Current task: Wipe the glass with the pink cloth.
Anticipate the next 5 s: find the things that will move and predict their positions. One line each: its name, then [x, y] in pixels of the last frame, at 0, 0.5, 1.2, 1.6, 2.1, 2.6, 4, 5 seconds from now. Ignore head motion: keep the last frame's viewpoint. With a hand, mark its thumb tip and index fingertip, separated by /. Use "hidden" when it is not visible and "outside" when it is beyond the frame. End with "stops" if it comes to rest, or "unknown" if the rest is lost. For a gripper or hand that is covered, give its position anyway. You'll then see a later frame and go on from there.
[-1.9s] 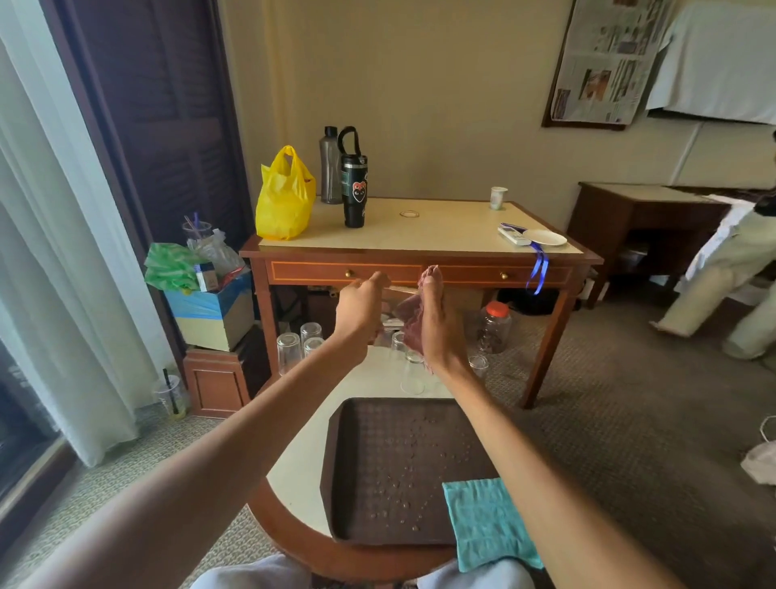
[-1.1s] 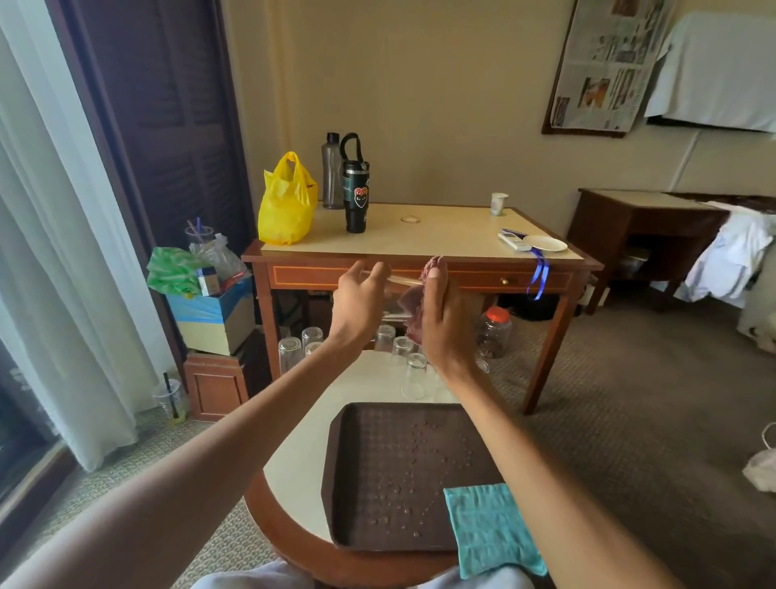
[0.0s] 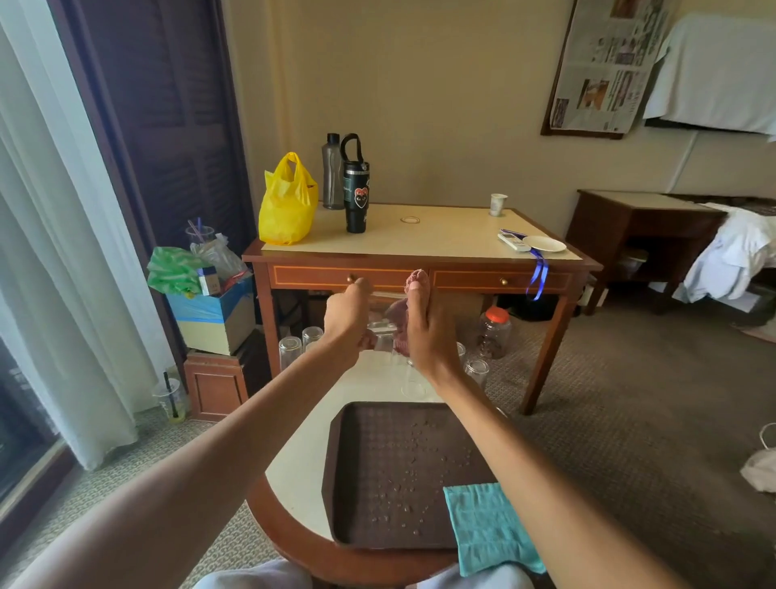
pink cloth: [407, 316] [396, 390] [372, 449] [377, 449] [387, 458] [377, 438] [368, 428] [367, 419]
clear drinking glass: [383, 321] [361, 340] [298, 449] [296, 455] [296, 455] [296, 455] [296, 455] [305, 428]
left hand: [369, 284]/[381, 297] [371, 307]/[358, 313] [319, 427]/[303, 414] [334, 410]/[314, 408] [369, 431]/[377, 428] [365, 407]/[364, 409] [361, 397]/[361, 392] [317, 444]/[307, 398]
right hand: [417, 284]/[397, 308] [396, 336]/[385, 371] [371, 423]/[374, 436] [381, 420]/[379, 434] [391, 424]/[385, 437] [407, 435]/[410, 442] [361, 417]/[355, 414] [361, 396]/[358, 414]

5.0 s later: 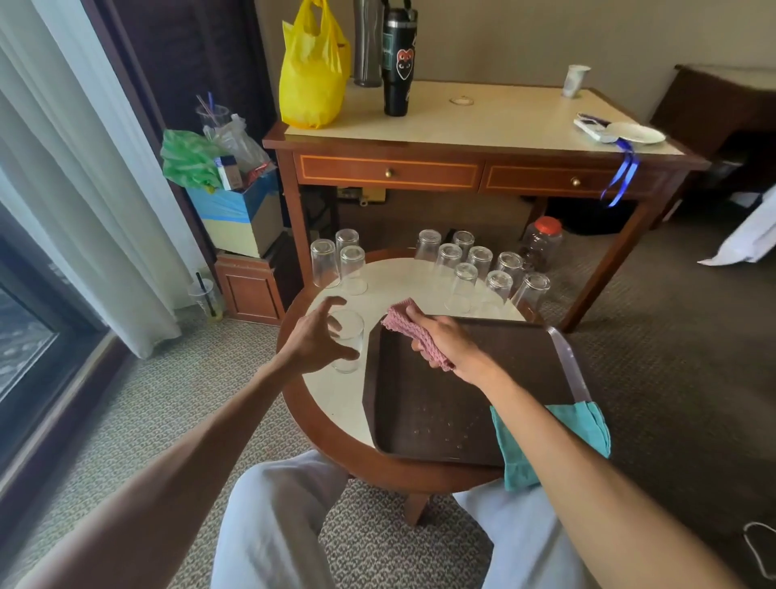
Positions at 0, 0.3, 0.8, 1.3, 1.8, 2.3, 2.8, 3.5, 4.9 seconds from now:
pink cloth: [415, 334] [433, 323] [467, 342] [448, 320] [451, 314] [438, 310] [429, 309] [428, 309] [445, 279]
clear drinking glass: [346, 340] [383, 327] [440, 314] [450, 302] [450, 299] [442, 296] [443, 291] [438, 290] [448, 282]
left hand: [358, 356]/[345, 307] [395, 340]/[389, 289] [429, 338]/[451, 284] [439, 272]/[444, 277] [425, 264]/[442, 276] [420, 255]/[428, 275] [418, 234]/[429, 267] [408, 233]/[411, 266] [439, 237]/[447, 258]
right hand: [410, 309]/[404, 327] [424, 292]/[415, 319] [448, 313]/[446, 338] [444, 299]/[456, 313] [491, 291]/[470, 293] [430, 282]/[435, 287] [440, 298]/[432, 324] [419, 304]/[414, 341] [493, 258]/[483, 271]

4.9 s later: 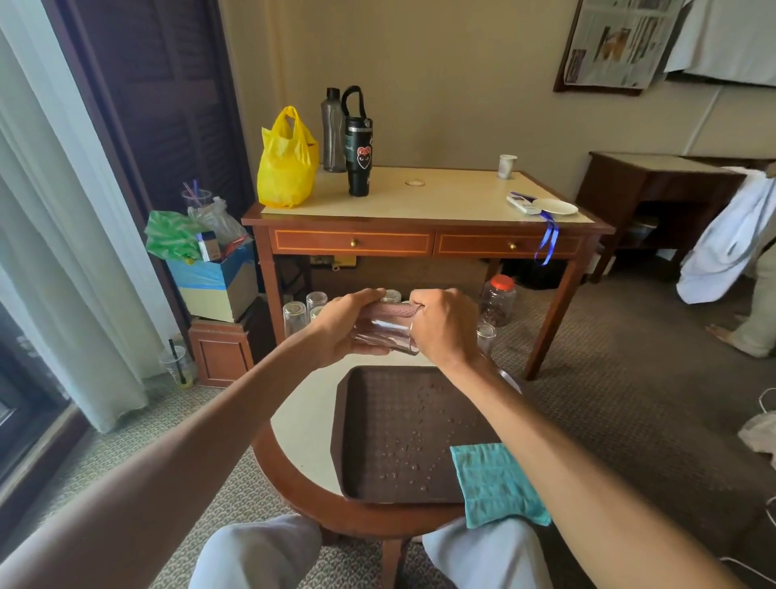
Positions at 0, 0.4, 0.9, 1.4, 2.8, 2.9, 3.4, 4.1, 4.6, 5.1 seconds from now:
pink cloth: [390, 328] [398, 343] [372, 331] [386, 343] [383, 346] [385, 349] [373, 345] [367, 339] [363, 342] [372, 354]
clear drinking glass: [387, 328] [395, 320] [371, 329] [389, 325] [380, 342] [386, 337] [370, 342] [363, 328] [352, 319] [297, 330]
left hand: [384, 295]/[391, 311] [394, 279]/[387, 299] [364, 300]/[371, 315] [374, 282]/[372, 306] [371, 314]/[380, 325] [371, 305]/[377, 318] [372, 314]/[378, 325] [356, 289]/[363, 303] [339, 286]/[342, 301] [297, 303]/[271, 313]
right hand: [426, 310]/[419, 320] [384, 342]/[386, 362] [408, 322]/[402, 319] [382, 325]/[377, 350] [418, 336]/[408, 334] [385, 340]/[390, 347] [413, 330]/[407, 342] [383, 330]/[380, 343] [355, 325]/[364, 344] [367, 343]/[366, 346]

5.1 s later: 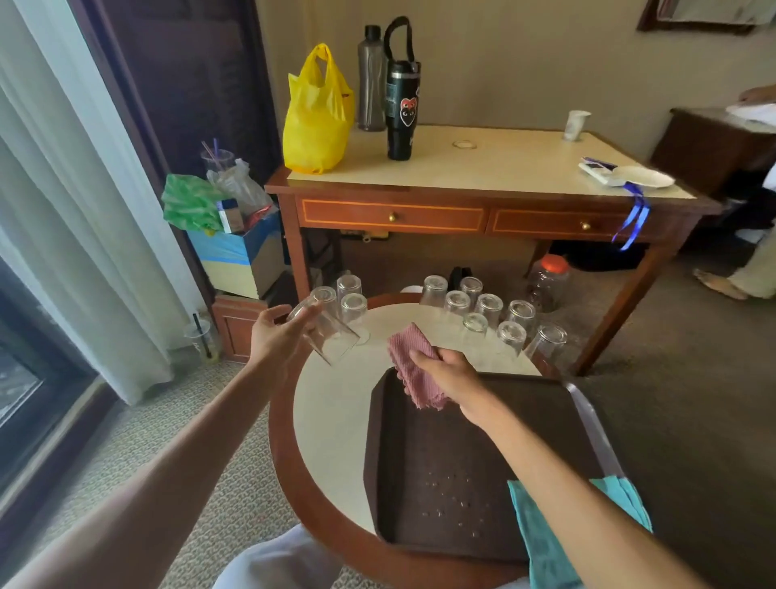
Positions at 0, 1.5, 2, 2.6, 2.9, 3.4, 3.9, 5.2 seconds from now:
pink cloth: [416, 366] [394, 333] [482, 315] [524, 313] [536, 310] [514, 332] [527, 329] [501, 316]
clear drinking glass: [325, 332] [309, 331] stops
clear drinking glass: [473, 334] [473, 334] [474, 335] [475, 336] [474, 320] [460, 340] [457, 322] [505, 320]
left hand: [325, 300]/[295, 307] [322, 330]/[299, 309] [412, 321]/[407, 309] [485, 336]/[465, 315] [485, 316]/[460, 296] [467, 314]/[426, 287] [442, 282]/[449, 294] [516, 274]/[507, 279]
right hand: [411, 352]/[408, 353] [380, 302]/[375, 320] [502, 280]/[487, 292] [551, 291]/[534, 293] [562, 284]/[549, 286] [542, 295]/[522, 313] [552, 285]/[521, 300] [528, 276]/[484, 275]

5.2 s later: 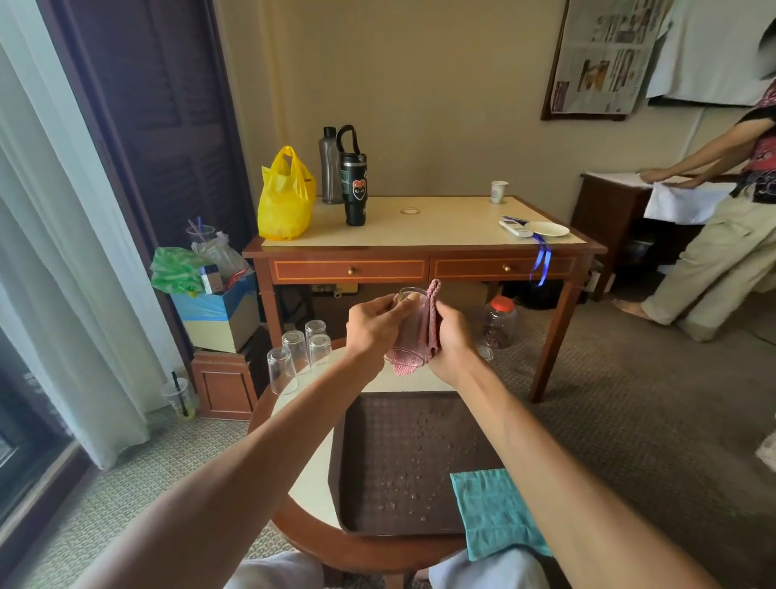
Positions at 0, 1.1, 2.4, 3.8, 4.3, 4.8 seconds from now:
pink cloth: [418, 330] [406, 331] [388, 325] [401, 321] [387, 300] [387, 354]
clear drinking glass: [409, 325] [391, 298] [382, 291] [389, 296] [382, 309] [375, 308]
left hand: [417, 297]/[414, 301] [388, 262]/[383, 285] [373, 262]/[373, 271] [395, 269]/[389, 282] [359, 288]/[377, 294] [371, 282]/[376, 293]
right hand: [433, 300]/[404, 302] [414, 282]/[382, 296] [388, 289]/[374, 287] [414, 267]/[375, 285] [372, 283]/[379, 285] [392, 294]/[358, 330]

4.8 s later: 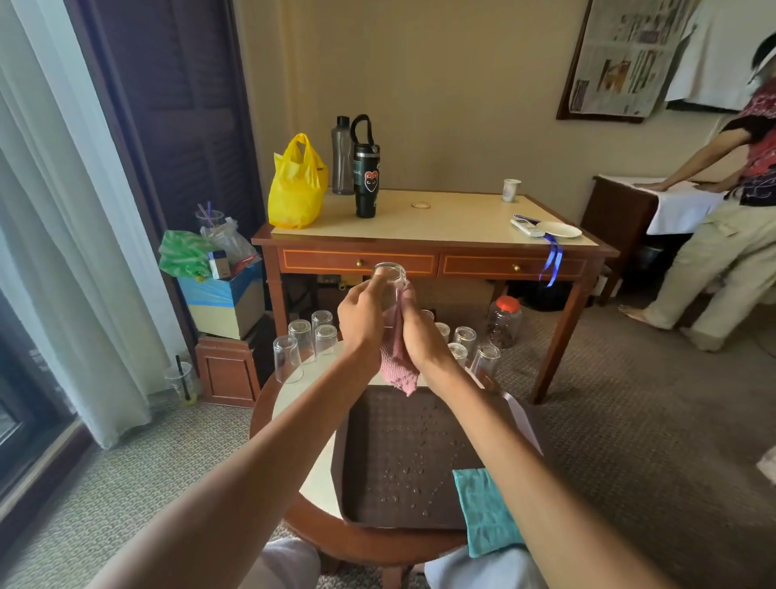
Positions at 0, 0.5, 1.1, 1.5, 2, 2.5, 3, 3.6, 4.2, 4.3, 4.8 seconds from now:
pink cloth: [399, 346] [407, 311] [401, 314] [408, 328] [382, 308] [384, 332] [396, 336] [399, 318] [400, 322] [406, 323] [399, 375]
left hand: [385, 273]/[389, 284] [385, 274]/[403, 287] [375, 273]/[386, 281] [405, 264]/[400, 272] [359, 281]/[381, 293] [368, 279]/[374, 284] [383, 282]/[395, 293] [375, 275]/[397, 293] [369, 287]/[389, 301] [379, 287]/[401, 299] [377, 287]/[391, 310]
right hand: [407, 286]/[371, 321] [413, 260]/[386, 289] [388, 284]/[391, 286] [422, 261]/[382, 288] [381, 264]/[371, 271] [384, 290]/[372, 307] [404, 266]/[372, 308] [403, 259]/[380, 291] [393, 284]/[389, 297] [412, 267]/[396, 286] [408, 304]/[370, 342]

